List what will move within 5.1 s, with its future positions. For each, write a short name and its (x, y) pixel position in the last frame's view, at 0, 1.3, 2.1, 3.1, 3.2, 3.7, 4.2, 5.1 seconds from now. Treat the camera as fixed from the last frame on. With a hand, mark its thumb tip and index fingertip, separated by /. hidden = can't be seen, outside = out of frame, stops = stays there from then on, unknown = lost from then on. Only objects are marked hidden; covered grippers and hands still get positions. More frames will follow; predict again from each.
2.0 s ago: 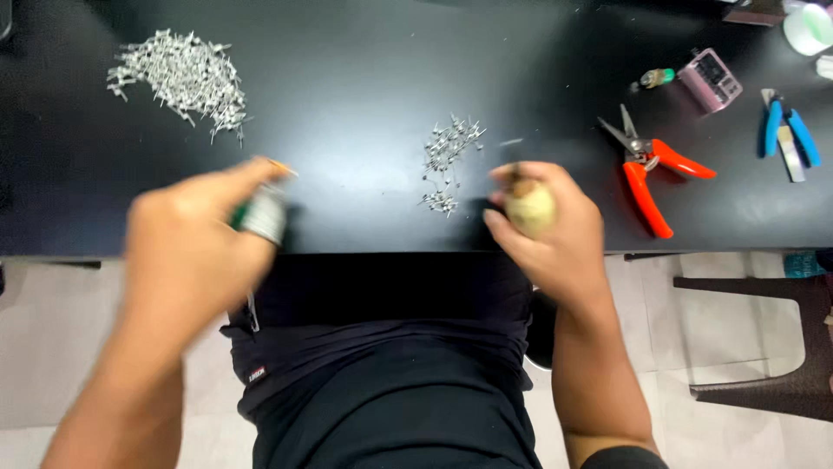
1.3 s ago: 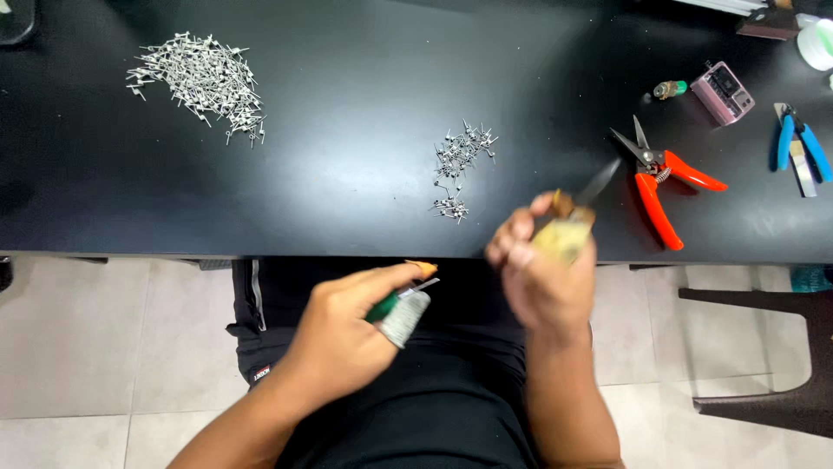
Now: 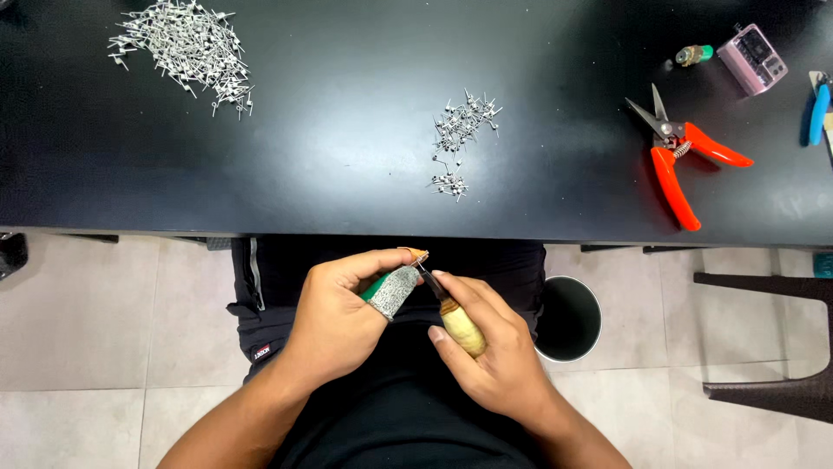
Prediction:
knife with pale yellow handle: (452, 310) (447, 312) (457, 308) (448, 314) (448, 313) (480, 341) (468, 369) (526, 198)
small green-handled pliers: (375, 287) (368, 283) (381, 286) (374, 299) (375, 298) (381, 331) (391, 384) (207, 152)
small metal pin piece: (419, 264) (412, 262) (417, 257) hidden hidden hidden (400, 405) hidden
left hand: (414, 283)/(425, 254) (398, 283)/(414, 253) (402, 275)/(407, 255) (409, 280)/(408, 275) (405, 283)/(406, 270) (400, 369)/(400, 352) (386, 402)/(384, 401) (238, 119)/(206, 91)
right hand: (435, 329)/(437, 275) (435, 334)/(434, 281) (442, 329)/(441, 275) (443, 327)/(434, 280) (447, 322)/(438, 277) (483, 348)/(466, 329) (479, 378)/(444, 367) (499, 216)/(516, 179)

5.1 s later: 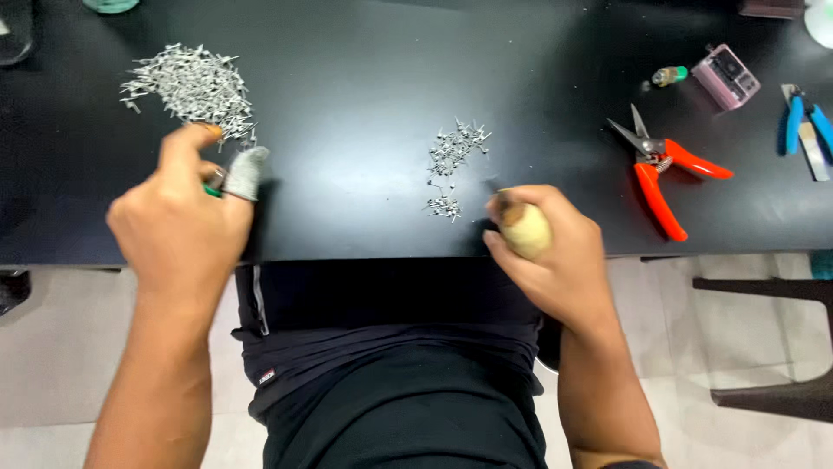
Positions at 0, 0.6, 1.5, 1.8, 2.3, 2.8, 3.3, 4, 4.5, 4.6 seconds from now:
knife with pale yellow handle: (515, 218) (485, 188) (508, 173) (481, 191) (536, 263) (488, 292) (455, 327) stops
small green-handled pliers: (213, 186) (257, 202) (270, 206) (279, 212) (315, 246) (348, 278) (380, 308) (373, 309) hidden hidden
small metal pin piece: hidden hidden hidden hidden hidden (447, 285) (423, 280) stops
left hand: (242, 155)/(213, 131) (290, 178)/(266, 137) (298, 184)/(278, 147) (313, 194)/(304, 165) (421, 301)/(446, 287) (428, 302)/(441, 279) (417, 302)/(425, 273) (405, 301)/(425, 286) (400, 302)/(421, 279) (389, 296)/(417, 276)
right hand: (491, 236)/(505, 200) (481, 203)/(467, 179) (495, 192)/(501, 173) (488, 210)/(482, 188) (484, 281)/(507, 253) (457, 321)/(484, 255) (440, 348)/(442, 295) stops

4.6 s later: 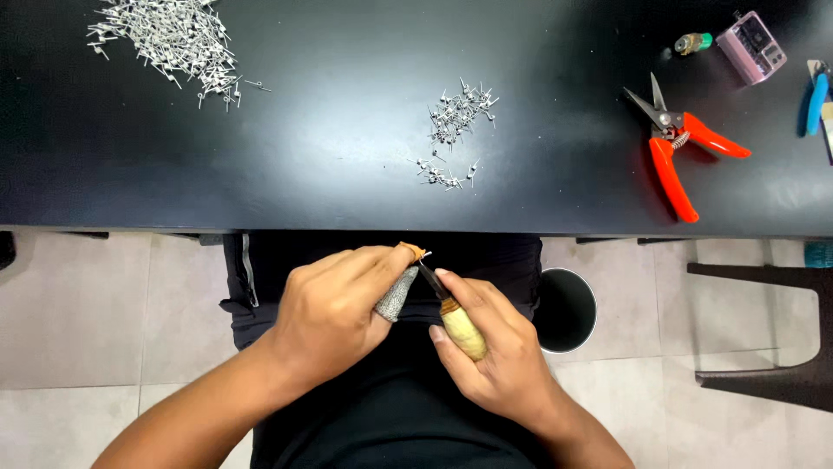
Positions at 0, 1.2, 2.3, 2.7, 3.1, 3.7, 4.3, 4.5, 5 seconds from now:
knife with pale yellow handle: (452, 310) (454, 316) (465, 311) (462, 312) (452, 311) (467, 324) (462, 365) stops
small green-handled pliers: hidden (369, 278) hidden hidden hidden hidden (391, 377) stops
small metal pin piece: (424, 255) (419, 258) (428, 261) (419, 265) hidden hidden (400, 399) stops
left hand: (383, 272)/(414, 251) (391, 287)/(420, 251) (393, 280)/(414, 264) (389, 283)/(413, 271) (405, 284)/(414, 273) (397, 328)/(404, 311) (383, 393)/(397, 372) (384, 393)/(388, 392) (388, 385)/(386, 389)
right hand: (436, 328)/(443, 274) (440, 337)/(442, 282) (448, 331)/(446, 274) (447, 332)/(443, 277) (441, 331)/(435, 280) (466, 329)/(452, 295) (469, 365)/(439, 363) (468, 374)/(438, 364) (474, 376)/(442, 358)

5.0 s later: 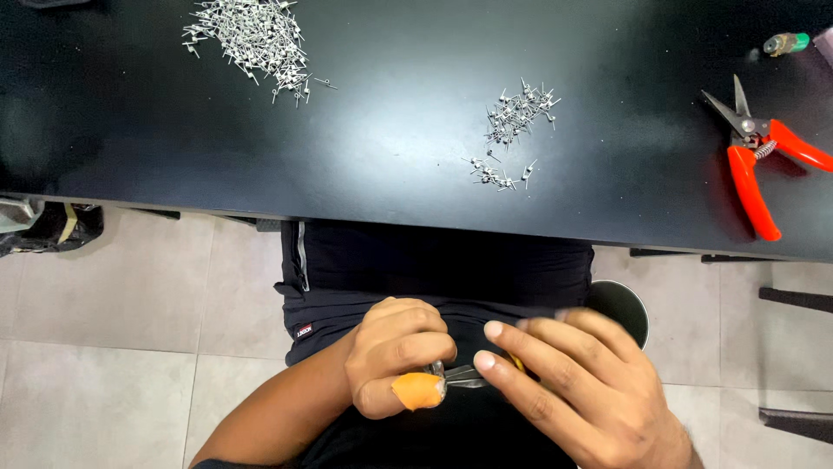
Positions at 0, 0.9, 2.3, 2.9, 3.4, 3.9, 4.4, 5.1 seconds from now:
knife with pale yellow handle: (513, 365) (581, 182) (581, 278) (524, 285) (492, 306) stops
small green-handled pliers: (436, 369) (247, 129) hidden hidden (417, 278) hidden hidden (408, 272)
small metal pin piece: hidden hidden hidden (484, 261) (462, 254) (465, 245) (461, 252) (455, 250)
left hand: (432, 378)/(429, 381) (284, 108)/(256, 71) (472, 301)/(507, 288) (463, 282)/(482, 258) (453, 275)/(466, 247) (427, 260)/(455, 239) (411, 272)/(453, 249) (434, 276)/(455, 244)
right hand: (519, 379)/(487, 357) (558, 189)/(565, 165) (521, 290)/(545, 268) (492, 313)/(522, 243) (474, 324)/(481, 271) (477, 320)/(481, 267) (476, 328)/(481, 273) (475, 327)/(478, 274)

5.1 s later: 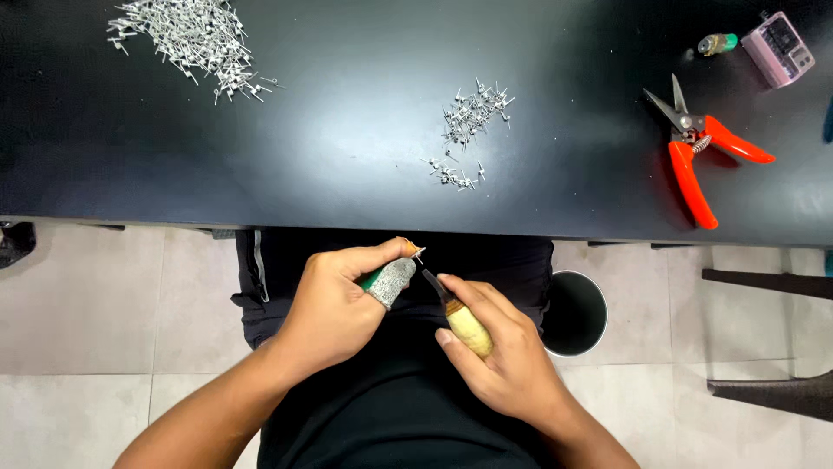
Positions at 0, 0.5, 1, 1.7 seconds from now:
left hand: (399, 282)/(419, 248) (405, 276)/(419, 255) (407, 281)/(422, 252) (399, 279)/(417, 272)

